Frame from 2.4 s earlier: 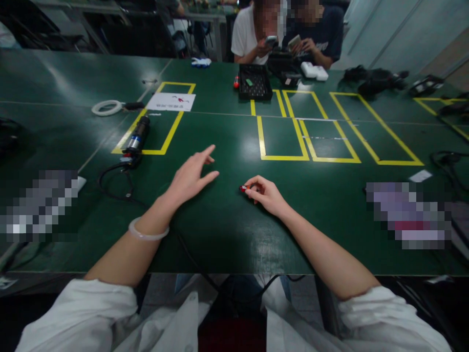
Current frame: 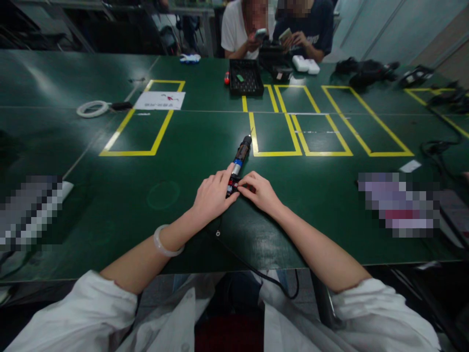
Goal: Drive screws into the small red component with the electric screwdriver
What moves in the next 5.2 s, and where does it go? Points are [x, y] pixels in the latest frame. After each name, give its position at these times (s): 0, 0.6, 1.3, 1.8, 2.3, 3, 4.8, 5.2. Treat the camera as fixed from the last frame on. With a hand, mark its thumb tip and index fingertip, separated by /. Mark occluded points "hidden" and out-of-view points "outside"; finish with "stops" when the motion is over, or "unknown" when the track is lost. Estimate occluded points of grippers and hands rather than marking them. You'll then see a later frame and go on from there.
black and blue electric screwdriver: [239, 163] [232, 159] [148, 141] [123, 137] [119, 141] [119, 141] hidden [186, 157]
small red component: [236, 185] [228, 184] [143, 163] [122, 159] [180, 159] [236, 188] [232, 189] [232, 187]
left hand: [236, 191]/[233, 165] [228, 186]/[224, 160] [150, 164]/[132, 145] [130, 162]/[112, 140] [180, 163]/[174, 140] [233, 191]/[236, 167] unknown

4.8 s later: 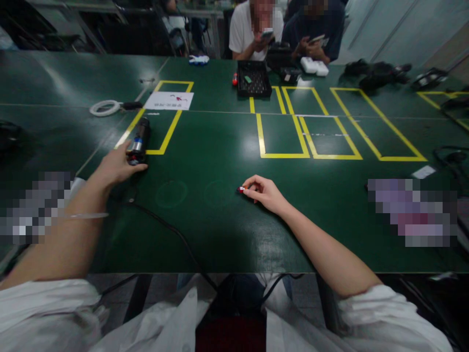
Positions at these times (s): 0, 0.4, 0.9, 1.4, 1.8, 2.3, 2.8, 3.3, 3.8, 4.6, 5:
black and blue electric screwdriver: hidden [198, 157] [243, 167] [245, 166] [245, 163] [177, 145] [145, 138] stops
small red component: [241, 190] [242, 188] [241, 188] [241, 190] [231, 186] [168, 165] [140, 158] [154, 151] [245, 190] [246, 189] [243, 186]
right hand: [243, 192]/[245, 189] [243, 190]/[246, 186] [244, 192]/[246, 193] [246, 191]/[244, 194] [247, 193]/[242, 189] [248, 192]/[244, 189] [248, 193]/[243, 190] [246, 192]/[242, 190] [243, 194]/[242, 188] [247, 183]/[250, 195] [243, 191]/[247, 185]

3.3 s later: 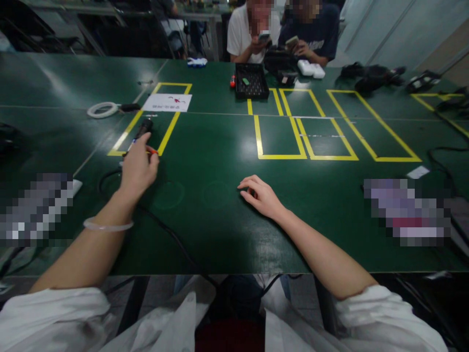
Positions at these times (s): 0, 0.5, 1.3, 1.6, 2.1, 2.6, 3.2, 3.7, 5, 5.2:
black and blue electric screwdriver: [141, 136] [141, 136] [141, 136] [141, 136] [141, 136] [142, 143] [214, 162] [240, 168] [157, 143] [149, 140]
small red component: [152, 153] [242, 191] [243, 190] [240, 187] [240, 188] [240, 190] [239, 187] [238, 190] [155, 162] [144, 158]
left hand: [162, 156]/[153, 136] [242, 189]/[243, 171] [242, 193]/[247, 170] [240, 191]/[244, 167] [159, 162]/[134, 135] [154, 165]/[130, 141] [217, 187]/[212, 157] [236, 196]/[236, 166] unknown
right hand: [243, 194]/[239, 191] [240, 195]/[239, 189] [244, 184]/[247, 196] [240, 192]/[244, 186] [242, 191]/[245, 188] [242, 191]/[244, 188] [242, 191]/[243, 189] [242, 194]/[241, 194] stops

